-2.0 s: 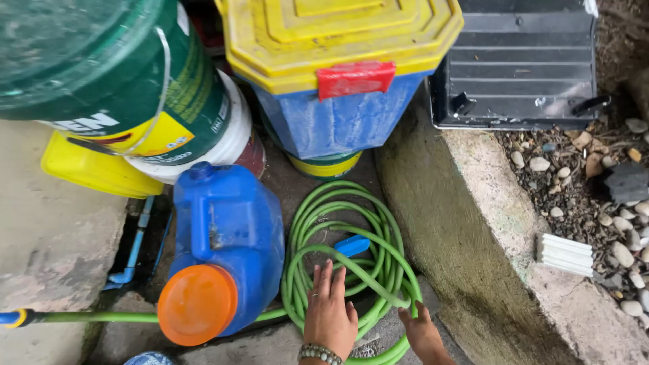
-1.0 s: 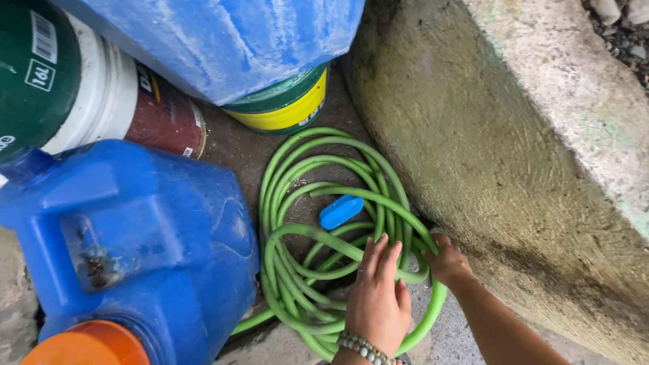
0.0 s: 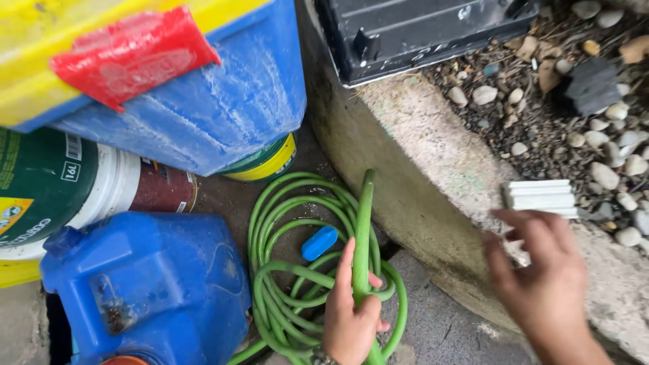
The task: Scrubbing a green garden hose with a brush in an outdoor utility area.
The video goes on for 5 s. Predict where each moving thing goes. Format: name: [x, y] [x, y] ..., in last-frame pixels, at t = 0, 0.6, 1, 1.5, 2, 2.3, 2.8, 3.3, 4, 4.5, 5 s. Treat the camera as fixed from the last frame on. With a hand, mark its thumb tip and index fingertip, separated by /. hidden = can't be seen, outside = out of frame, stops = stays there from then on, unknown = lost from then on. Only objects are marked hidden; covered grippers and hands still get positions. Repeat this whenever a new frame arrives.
green garden hose: [360, 259] [371, 276] [360, 280] [308, 283] [283, 269] [271, 273] [256, 285] [255, 292] [274, 292] [230, 295] [238, 288]
white ribbed soap bar: [542, 199] [503, 191] [404, 124] hidden hidden hidden hidden hidden [425, 113] [458, 183] [458, 183]
blue scrub brush: [319, 242] [319, 242] [319, 242] [319, 242] [319, 242] [319, 242] [319, 242] [319, 242] [319, 242] [319, 242] [310, 268]
left hand: [372, 304]/[350, 242] [357, 324]/[352, 249] [348, 325]/[338, 248] [319, 343]/[307, 266] [308, 315]/[303, 244] [305, 322]/[299, 251] [301, 346]/[298, 272] [300, 352]/[301, 267] [303, 348]/[304, 260] outside/[250, 303] [266, 361]/[254, 314]
right hand: [481, 239]/[487, 215] [509, 222]/[509, 166] [393, 150]/[379, 121] [451, 219]/[390, 201] [402, 204]/[369, 182] [434, 237]/[409, 224] [415, 235]/[387, 216] [410, 177]/[363, 160] [419, 139]/[418, 110] [333, 261]/[317, 245] [323, 267]/[315, 262]

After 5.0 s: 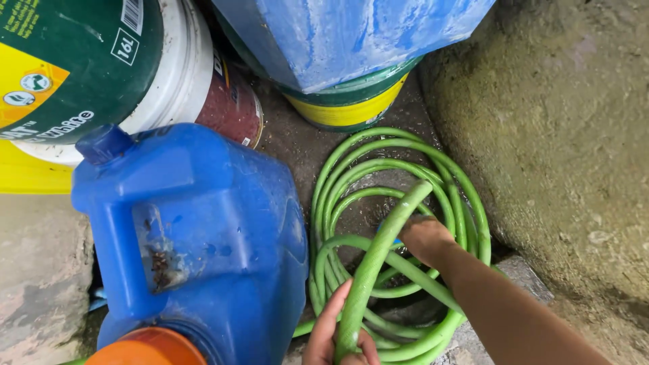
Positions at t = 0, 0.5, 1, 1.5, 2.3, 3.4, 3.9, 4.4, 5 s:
green garden hose: [375, 259] [432, 269] [586, 238] [524, 212] [557, 216] [581, 215] [575, 213] [610, 216] outside
blue scrub brush: [398, 237] [557, 178] outside [601, 1] [598, 154] [567, 45] [550, 27] [539, 73] [532, 74]
left hand: [365, 355]/[348, 286] [414, 355]/[402, 292] [554, 351]/[522, 255] [519, 329]/[483, 262] [566, 311]/[508, 242] [609, 326]/[529, 240] [598, 324]/[531, 241] [633, 321]/[560, 232] outside/[599, 211]
right hand: [415, 240]/[402, 231] [540, 212]/[557, 197] outside [589, 39]/[590, 21] [599, 188]/[585, 141] [558, 86]/[554, 51] [542, 30]/[537, 54] [521, 106]/[528, 115] [522, 125]/[522, 79]

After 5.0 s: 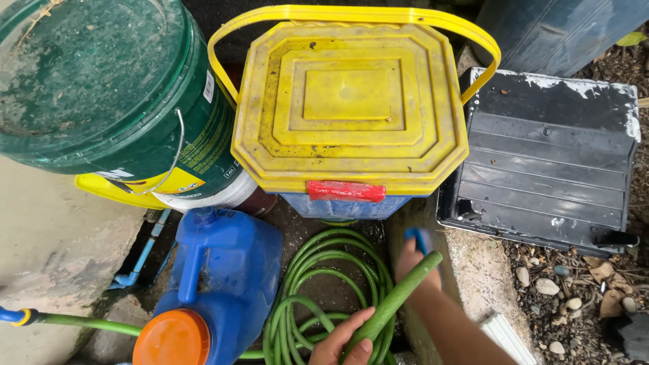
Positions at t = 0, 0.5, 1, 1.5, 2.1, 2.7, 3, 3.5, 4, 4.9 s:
green garden hose: [380, 314] [358, 302] [329, 263] [330, 251] [321, 230] [352, 259] [353, 263] [352, 269] [353, 274] [349, 270]
blue scrub brush: [419, 242] [423, 271] [426, 285] [423, 249] [424, 241] [437, 298] [428, 246] [437, 296] [434, 282] [430, 273]
left hand: [369, 342]/[370, 311] [355, 319]/[358, 288] [319, 274]/[327, 250] [320, 261]/[331, 239] [306, 239]/[318, 220] [346, 267]/[355, 244] [344, 270]/[353, 245] [345, 276]/[355, 253] [349, 281]/[359, 257] [345, 276]/[355, 252]
right hand: [406, 267]/[414, 242] [414, 282]/[417, 269] [419, 290]/[422, 287] [417, 263]/[418, 247] [414, 244]/[419, 243] [427, 312]/[431, 288] [418, 257]/[422, 252] [426, 309]/[429, 284] [424, 301]/[429, 275] [419, 286]/[423, 267]

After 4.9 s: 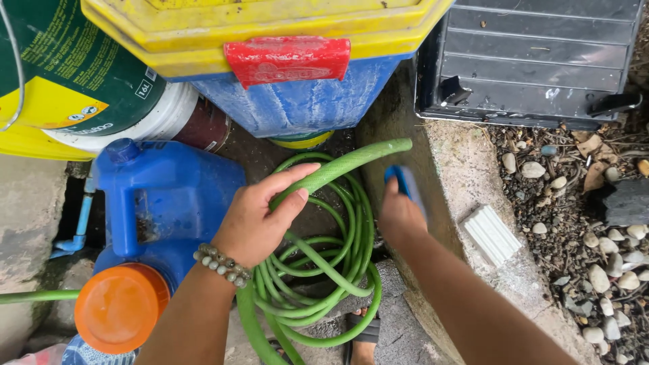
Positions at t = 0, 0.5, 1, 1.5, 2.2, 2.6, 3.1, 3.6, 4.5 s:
green garden hose: [309, 188] [304, 190] [300, 195] [319, 194] [313, 199] [309, 206] [314, 219] stops
blue scrub brush: [405, 187] [411, 213] [407, 208] [410, 180] [418, 192] [404, 146] [407, 206] [418, 231] [400, 158]
left hand: [305, 196]/[315, 166] [302, 198]/[310, 170] [298, 203]/[307, 175] [310, 206]/[320, 177] [302, 212]/[311, 182] [299, 219]/[309, 188] [302, 231]/[315, 202] [298, 234]/[308, 206] [301, 229]/[311, 202]
right hand: [393, 202]/[396, 182] [399, 226]/[401, 201] [399, 223]/[401, 197] [397, 200]/[401, 169] [411, 221]/[411, 185] [398, 176]/[399, 150] [398, 218]/[401, 203] [413, 254]/[413, 220] [393, 158]/[393, 170]

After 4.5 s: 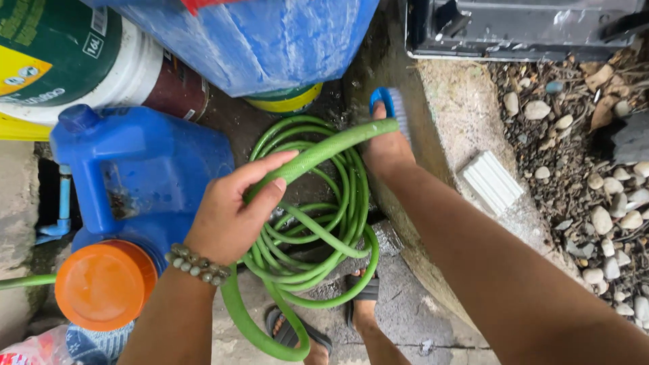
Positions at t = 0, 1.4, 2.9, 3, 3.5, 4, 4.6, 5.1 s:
green garden hose: [299, 170] [285, 171] [273, 180] [269, 182] [265, 179] [258, 172] [262, 172] [277, 174]
blue scrub brush: [389, 111] [395, 143] [387, 152] [378, 103] [390, 165] [390, 168] [388, 177] [392, 155]
left hand: [282, 186]/[291, 155] [269, 190]/[275, 158] [261, 197]/[268, 164] [260, 195]/[266, 166] [258, 191]/[264, 160] [247, 188]/[252, 157] [254, 184]/[260, 154] [282, 180]/[289, 147]
right hand: [382, 110]/[383, 125] [384, 165]/[389, 135] [376, 170]/[379, 151] [363, 109]/[374, 103] [376, 175]/[380, 160] [377, 181]/[384, 165] [375, 174]/[380, 177] [373, 170]/[375, 152]

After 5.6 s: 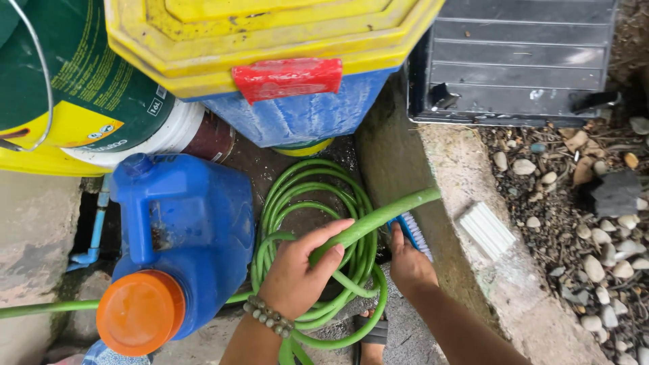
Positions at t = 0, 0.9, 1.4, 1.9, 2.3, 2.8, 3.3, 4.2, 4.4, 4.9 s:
green garden hose: [340, 241] [342, 286] [331, 279] [330, 268] [322, 264] [328, 252] [325, 224] [323, 214] [321, 213] [313, 219]
blue scrub brush: [409, 232] [439, 257] [423, 214] [415, 166] [416, 227] [416, 221] [410, 204] [408, 226] [397, 169] [398, 203]
left hand: [341, 250]/[350, 222] [340, 299]/[347, 268] [325, 298]/[330, 261] [321, 287]/[325, 254] [318, 281]/[322, 243] [326, 264]/[330, 235] [317, 234]/[323, 208] [313, 225]/[322, 200] [310, 225]/[319, 197] [308, 229]/[316, 203]
right hand: [401, 255]/[401, 223] [421, 278]/[430, 242] [402, 240]/[412, 204] [398, 197]/[408, 156] [410, 261]/[407, 219] [395, 251]/[402, 206] [388, 232]/[403, 193] [396, 257]/[401, 217] [389, 210]/[392, 182] [379, 232]/[391, 200]

